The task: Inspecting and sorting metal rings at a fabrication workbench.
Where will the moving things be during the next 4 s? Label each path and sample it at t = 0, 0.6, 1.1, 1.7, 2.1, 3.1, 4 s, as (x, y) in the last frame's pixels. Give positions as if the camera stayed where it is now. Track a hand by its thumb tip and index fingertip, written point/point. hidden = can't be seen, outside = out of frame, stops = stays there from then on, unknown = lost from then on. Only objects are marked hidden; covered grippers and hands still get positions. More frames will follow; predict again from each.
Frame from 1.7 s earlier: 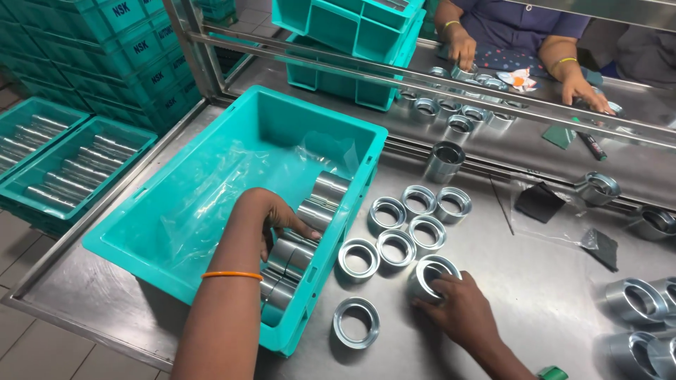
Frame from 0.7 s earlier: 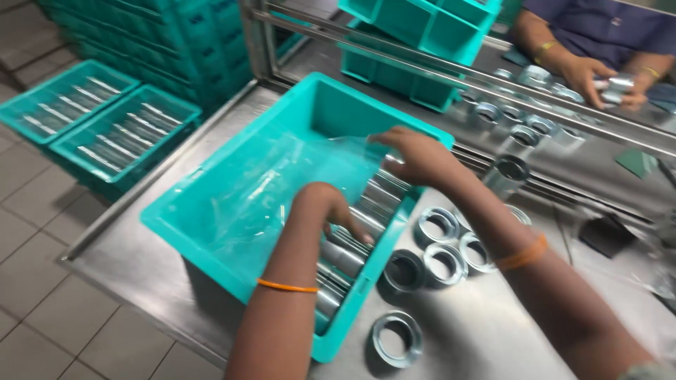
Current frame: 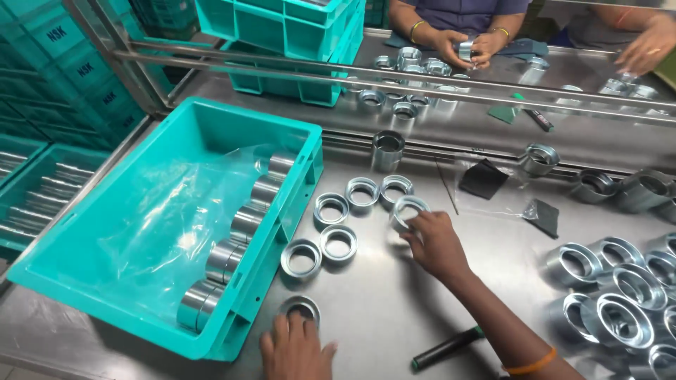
shiny steel ring: (300, 313) (349, 228) (369, 236) (251, 179) (270, 183) (264, 182) hidden
shiny steel ring: (338, 244) (360, 246) (378, 248) (317, 207) (288, 188) (283, 186) hidden
shiny steel ring: (409, 213) (412, 190) (406, 157) (319, 154) (270, 152) stops
shiny steel ring: (396, 190) (406, 203) (382, 172) (320, 161) (288, 155) stops
shiny steel ring: (331, 210) (331, 210) (331, 210) (331, 210) (331, 210) (351, 216) hidden
left hand: (338, 345)/(309, 322) (366, 252)/(359, 247) (388, 255)/(367, 240) (263, 170)/(252, 175) (280, 174)/(251, 174) (272, 182)/(251, 171) (241, 181)/(237, 163)
right hand: (404, 238)/(408, 228) (399, 220)/(410, 212) (392, 190)/(395, 179) (285, 173)/(280, 167) (356, 150)/(361, 147) (361, 222)/(363, 213) (257, 234)/(252, 217)

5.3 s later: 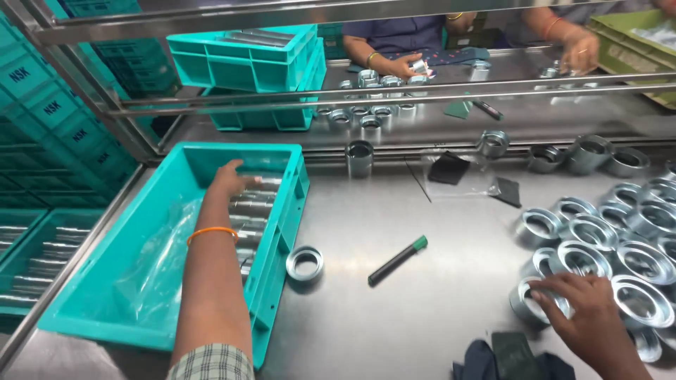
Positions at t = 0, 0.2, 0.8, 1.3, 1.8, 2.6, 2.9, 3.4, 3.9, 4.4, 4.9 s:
shiny steel ring: (534, 301) (539, 303) (529, 293) (526, 301) (475, 264) (463, 297) (470, 298) (467, 303) (451, 296) (429, 296) (438, 304)
black marker with green cap: (397, 261) (397, 261) (397, 261) (397, 261) (413, 288) (483, 371) stops
left hand: (259, 183)/(237, 164) (262, 180)/(257, 167) unknown
right hand: (531, 300)/(531, 287) (531, 302)/(529, 289) (514, 295)/(514, 283) (501, 320)/(497, 292) (483, 278)/(468, 248) (465, 289)/(451, 263) (461, 291)/(454, 262) (461, 282)/(445, 272) (461, 281)/(449, 277) (444, 311)/(440, 284) (465, 337)/(427, 302)

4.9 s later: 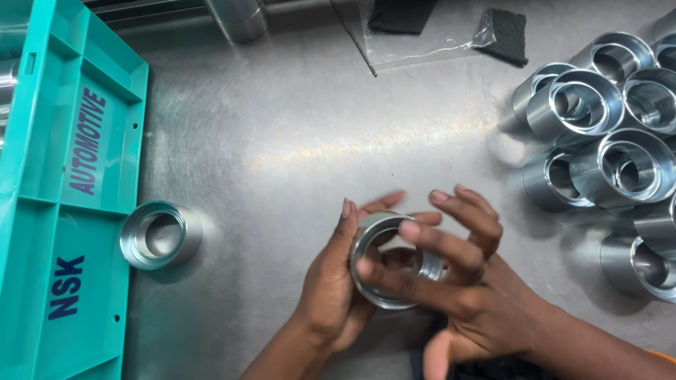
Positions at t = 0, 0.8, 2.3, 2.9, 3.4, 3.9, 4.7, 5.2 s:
shiny steel ring: (394, 261) (224, 259) (238, 257) stops
shiny steel ring: hidden hidden (430, 268) (419, 280) (422, 278) (425, 281) outside hidden
shiny steel ring: hidden hidden (581, 112) (515, 178) (504, 193) stops
dark green scouring pad: (519, 359) (519, 359) (519, 359) (519, 359) (519, 359) (526, 363) (654, 339) hidden
left hand: (336, 203)/(404, 200) (320, 249)/(316, 208) (443, 277)/(448, 282) (429, 290)/(435, 283) (433, 280)/(438, 277) (443, 287)/(437, 273) outside outside/(518, 377)
right hand: outside/(373, 281) (569, 223)/(591, 155) (499, 223)/(475, 180) (512, 211)/(494, 171) (545, 374)/(564, 323) (479, 361)/(529, 307) outside/(622, 222) (458, 361)/(449, 311)

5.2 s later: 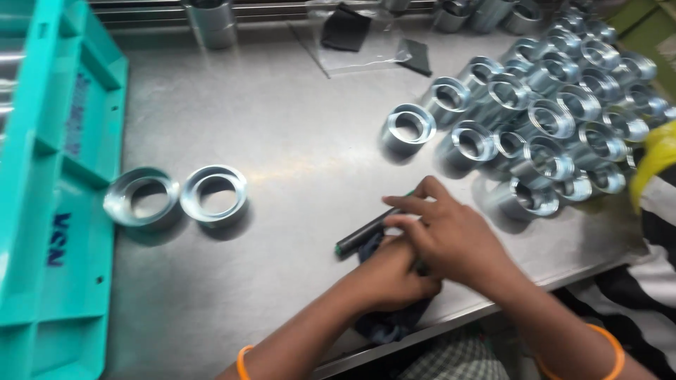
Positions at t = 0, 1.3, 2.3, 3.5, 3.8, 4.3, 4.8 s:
shiny steel ring: hidden (432, 254) (427, 259) (431, 259) (428, 262) (392, 182) (386, 189)
left hand: (434, 285)/(436, 253) (432, 288)/(433, 254) (433, 285)/(440, 242) (428, 294)/(431, 265) (426, 289)/(432, 253) (418, 219)/(424, 194) (406, 208)/(400, 196)
right hand: (392, 224)/(384, 205) (407, 203)/(409, 218) (394, 213)/(404, 203) (408, 199)/(406, 216) (395, 210)/(405, 222) (411, 167)/(396, 154) (393, 177)/(373, 157)

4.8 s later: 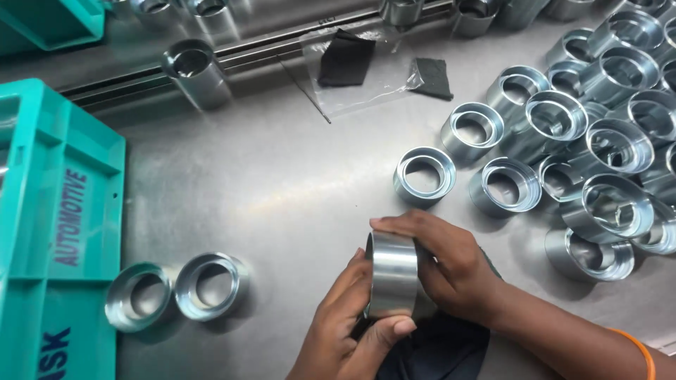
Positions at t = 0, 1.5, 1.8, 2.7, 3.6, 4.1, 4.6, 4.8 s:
shiny steel ring: (393, 275) (357, 253) (359, 257) (366, 304) (267, 262) stops
shiny steel ring: (425, 175) (425, 175) (425, 175) (425, 175) (420, 277) (417, 292) (413, 289) (410, 283)
left hand: (416, 321)/(413, 283) (311, 251)/(350, 246) (301, 251)/(345, 244) (326, 272)/(342, 223) (428, 331)/(419, 305) (434, 341)/(418, 307) (427, 332)/(416, 303) (418, 330)/(412, 301)
right hand: (404, 253)/(376, 228) (390, 259)/(365, 245) (389, 270)/(371, 239) outside/(368, 335) (424, 277)/(399, 241) (394, 276)/(369, 253) (392, 277)/(371, 250) (399, 274)/(393, 290)

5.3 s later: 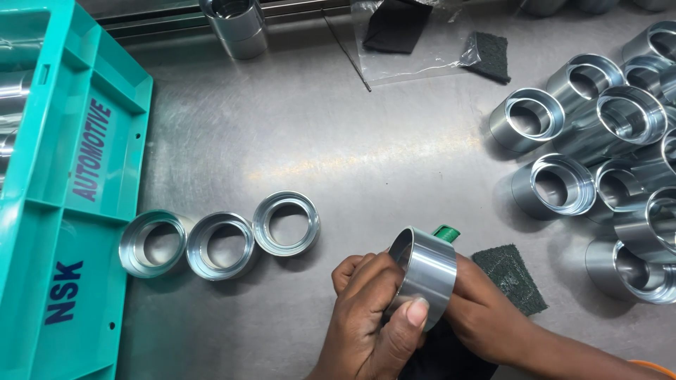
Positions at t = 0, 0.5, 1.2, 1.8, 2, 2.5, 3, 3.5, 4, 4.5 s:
shiny steel ring: (423, 274) (387, 266) (371, 273) (374, 315) (377, 308) (309, 325) (255, 337) (279, 324) stops
shiny steel ring: (526, 120) (526, 120) (526, 120) (526, 120) (526, 120) (526, 120) (517, 120) (417, 231) (409, 247) (412, 252)
black marker with green cap: (444, 235) (444, 235) (444, 235) (444, 235) (441, 262) (401, 153) (306, 159) stops
left hand: (420, 300)/(426, 308) (335, 238)/(372, 264) (301, 239)/(364, 220) (400, 313)/(329, 197) (412, 309)/(378, 221) (364, 281)/(355, 237) (326, 268)/(325, 257) (415, 289)/(419, 284) (428, 317)/(416, 279) (422, 316)/(416, 285)
right hand: (418, 284)/(398, 276) (432, 268)/(397, 253) (414, 327)/(403, 285) (440, 306)/(433, 277) (452, 277)/(438, 243) (433, 165)/(446, 140) (490, 158)/(507, 108) (417, 237)/(397, 201) (397, 254)/(377, 247) (394, 252)/(377, 215)

